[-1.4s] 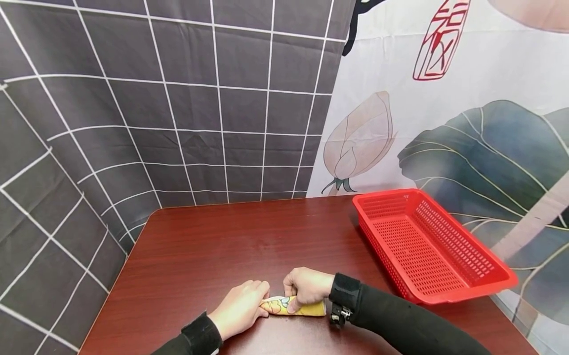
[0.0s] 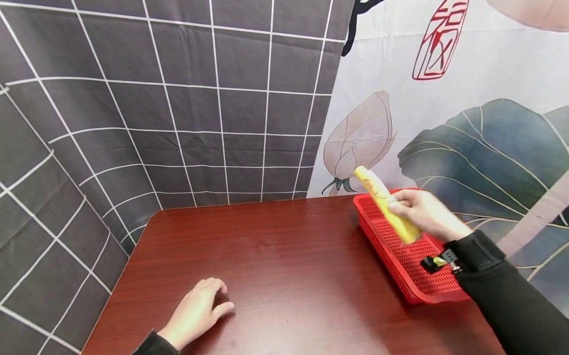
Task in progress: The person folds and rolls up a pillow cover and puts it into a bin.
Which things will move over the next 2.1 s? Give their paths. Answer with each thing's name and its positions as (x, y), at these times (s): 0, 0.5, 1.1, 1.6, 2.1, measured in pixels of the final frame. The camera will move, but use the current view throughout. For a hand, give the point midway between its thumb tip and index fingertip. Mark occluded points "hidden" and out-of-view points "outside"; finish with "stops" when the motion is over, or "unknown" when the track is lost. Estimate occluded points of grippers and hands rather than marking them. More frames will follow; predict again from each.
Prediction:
rolled yellow cartoon pillow cover: (387, 204) (402, 226) (397, 246) (396, 248) (396, 254)
left hand: (231, 304) (214, 308) stops
right hand: (391, 209) (413, 230) (407, 248) (405, 250) (401, 253)

